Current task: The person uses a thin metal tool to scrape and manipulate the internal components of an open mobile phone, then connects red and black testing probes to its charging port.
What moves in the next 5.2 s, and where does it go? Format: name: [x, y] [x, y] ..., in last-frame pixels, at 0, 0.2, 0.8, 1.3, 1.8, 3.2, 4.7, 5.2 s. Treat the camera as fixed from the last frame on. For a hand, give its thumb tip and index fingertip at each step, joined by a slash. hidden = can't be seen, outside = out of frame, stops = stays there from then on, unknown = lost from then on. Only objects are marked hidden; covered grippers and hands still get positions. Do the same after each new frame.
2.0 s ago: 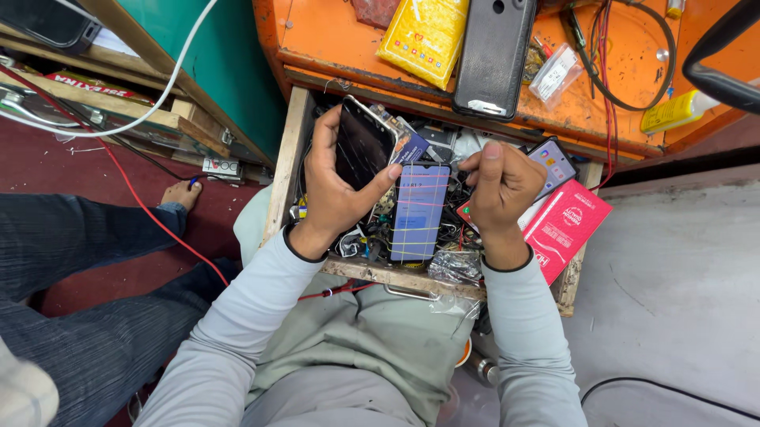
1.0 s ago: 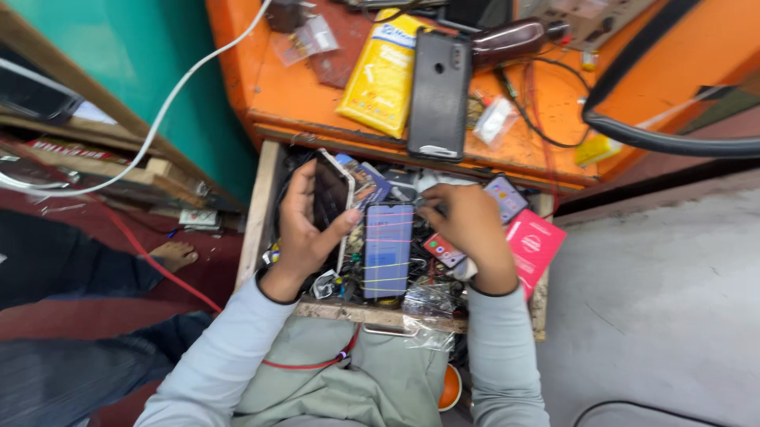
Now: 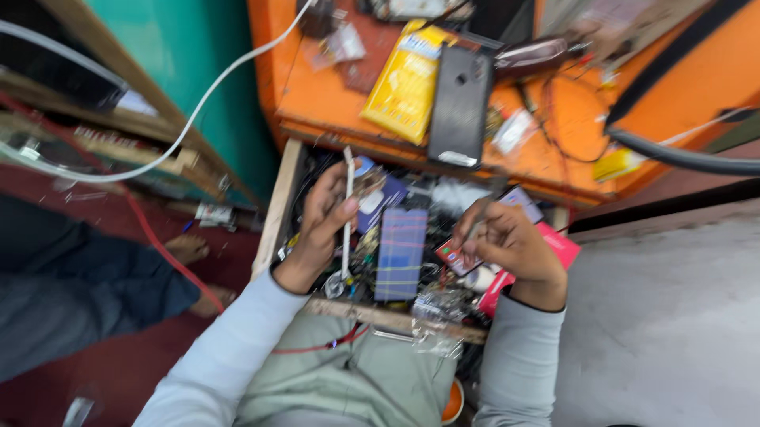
opened phone with cracked black screen: [348, 208] [349, 212] [361, 199] [355, 228] [354, 232] [357, 242] stops
thin metal tweezers: [481, 216] [490, 194] [479, 193] [469, 211] [464, 212] [460, 218] [459, 227] [460, 225]
left hand: [353, 202]/[359, 162] [348, 196]/[367, 169] [386, 229]/[359, 169] [350, 189]/[400, 208] [350, 190]/[402, 212] [367, 201]/[407, 235] [374, 205]/[408, 240] [373, 208]/[409, 242]
right hand: [464, 247]/[464, 237] [454, 218]/[452, 197] [443, 214]/[451, 190] [417, 226]/[428, 209] [415, 219]/[427, 206] [406, 226]/[425, 218] [402, 231]/[416, 227] [401, 229]/[418, 224]

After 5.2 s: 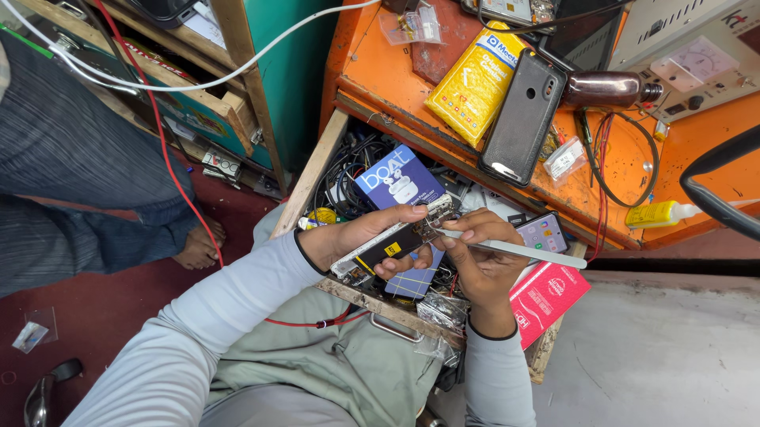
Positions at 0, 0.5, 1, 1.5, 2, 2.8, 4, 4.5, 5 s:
opened phone with cracked black screen: [394, 240] [392, 229] [403, 189] [397, 185] [382, 207] [403, 189] [382, 209] [375, 216] [384, 212]
thin metal tweezers: [511, 248] [536, 244] [478, 208] [476, 196] [495, 215] [528, 211] [495, 196] [494, 202] [493, 209]
left hand: [420, 207]/[444, 251] [418, 209]/[433, 226] [430, 213]/[396, 145] [421, 207]/[397, 146] [383, 174]/[419, 187] [426, 213]/[414, 160] [378, 175]/[415, 189] [366, 179]/[412, 187] [381, 172]/[432, 188]
right hand: [446, 236]/[466, 236] [470, 244]/[496, 241] [503, 221]/[492, 222] [476, 208]/[480, 206] [493, 230]/[481, 216] [515, 221]/[505, 199] [496, 222]/[474, 213] unknown

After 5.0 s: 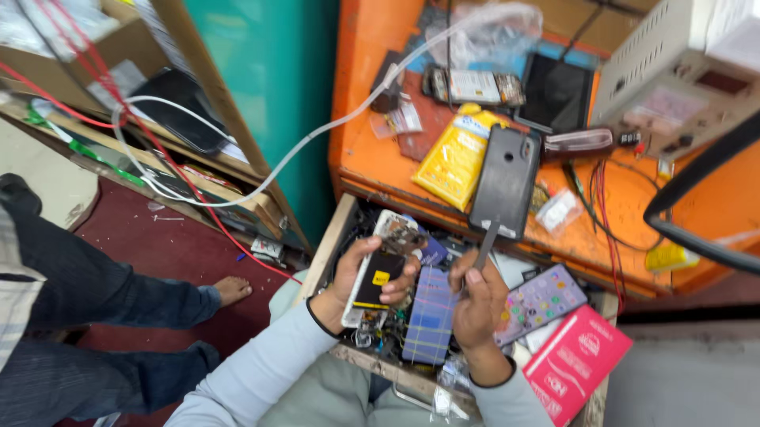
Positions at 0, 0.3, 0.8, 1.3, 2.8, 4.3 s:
thin metal tweezers: [481, 259] [469, 254] [483, 275] [484, 267] [502, 258] [460, 301]
left hand: [374, 236]/[422, 245] [377, 230]/[427, 243] [383, 232]/[431, 244] [384, 233]/[432, 249] [388, 238]/[433, 251] [394, 246]/[437, 260]
right hand: [475, 275]/[457, 277] [464, 270]/[445, 272] [440, 270]/[452, 260] [448, 262]/[467, 246] [456, 262]/[480, 247] [423, 271]/[443, 277]

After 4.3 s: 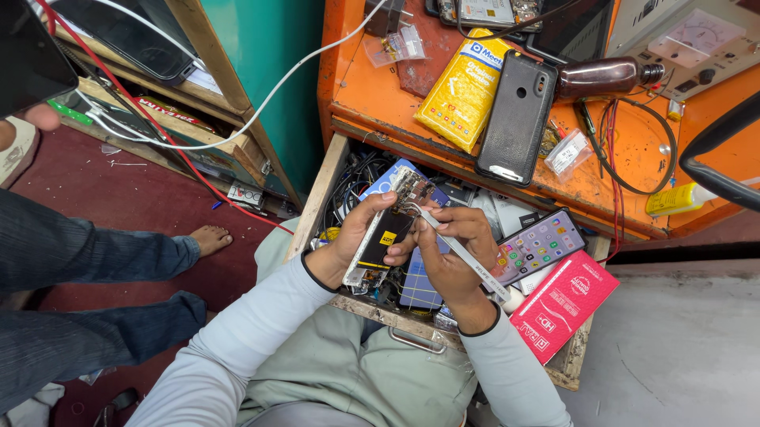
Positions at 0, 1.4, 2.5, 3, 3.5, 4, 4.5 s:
opened phone with cracked black screen: [386, 228] [391, 233] [400, 227] [376, 186] [362, 183] [375, 185] [389, 198]
thin metal tweezers: [461, 251] [455, 263] [480, 260] [506, 221] [486, 199] [467, 206] [471, 216]
left hand: [388, 192]/[433, 207] [396, 194]/[435, 220] [395, 191]/[423, 196] [407, 207]/[354, 149] [392, 202]/[341, 151] [401, 208]/[357, 156] [404, 209]/[380, 157]
right hand: [421, 220]/[443, 226] [419, 225]/[442, 238] [440, 220]/[465, 231] [478, 207]/[483, 207] [497, 217]/[512, 219] [482, 217]/[501, 211] [457, 211]/[462, 199]

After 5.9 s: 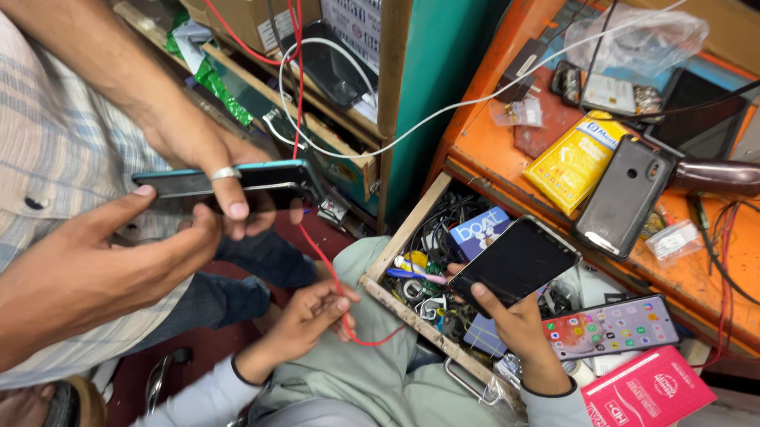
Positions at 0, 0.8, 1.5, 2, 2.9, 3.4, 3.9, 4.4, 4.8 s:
opened phone with cracked black screen: [514, 266] [522, 312] [502, 284] [558, 263] [579, 267] [580, 270] [581, 275] [589, 273] [591, 275]
red multi-connector charging cable: [344, 311] [456, 260] [377, 229] [393, 228] [413, 240] [405, 246] [402, 253] [413, 249] [414, 251]
left hand: [343, 298]/[354, 297] [444, 320]/[458, 279] [374, 318]/[389, 336] [450, 239]/[462, 225] [501, 281]/[502, 264] [499, 271]/[496, 252] [498, 275]/[495, 248] [520, 287]/[517, 253] [517, 289]/[514, 257]
right hand: [476, 284]/[462, 269] [511, 352]/[487, 307] [475, 310]/[473, 276] [526, 280]/[544, 243] [559, 279]/[573, 241] [552, 279]/[569, 243] [556, 286]/[574, 250] [573, 286]/[586, 247] [572, 289]/[583, 250]

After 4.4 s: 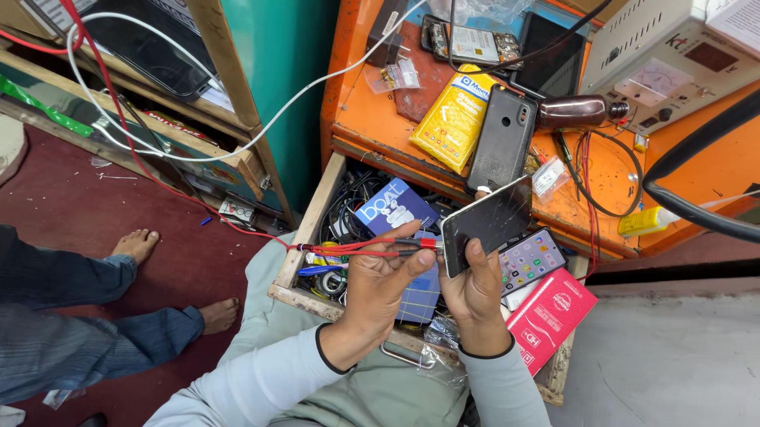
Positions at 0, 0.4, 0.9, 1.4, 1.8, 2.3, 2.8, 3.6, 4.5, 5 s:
opened phone with cracked black screen: [487, 225] [489, 227] [494, 235] [490, 241] [497, 248] [492, 251] [492, 248] [487, 244] [501, 231] [503, 242]
red multi-connector charging cable: [315, 248] [317, 249] [326, 255] [320, 259] [324, 262] [322, 265] [321, 265] [323, 264] [326, 255] [329, 263]
left hand: [428, 258]/[420, 224] [426, 260]/[419, 228] [401, 256]/[395, 237] [398, 257]/[395, 246] [401, 250]/[397, 247] [403, 252]/[398, 251] [401, 251]/[396, 253] [397, 250]/[391, 249] [441, 251]/[438, 246] [421, 253]/[420, 248]
right hand: [475, 242]/[481, 201] [475, 246]/[479, 204] [470, 257]/[483, 216] [467, 262]/[476, 221] [466, 267]/[473, 233] [461, 270]/[467, 233] [464, 270]/[465, 235] [464, 267]/[460, 234] [487, 247]/[466, 236] [478, 259]/[470, 237]

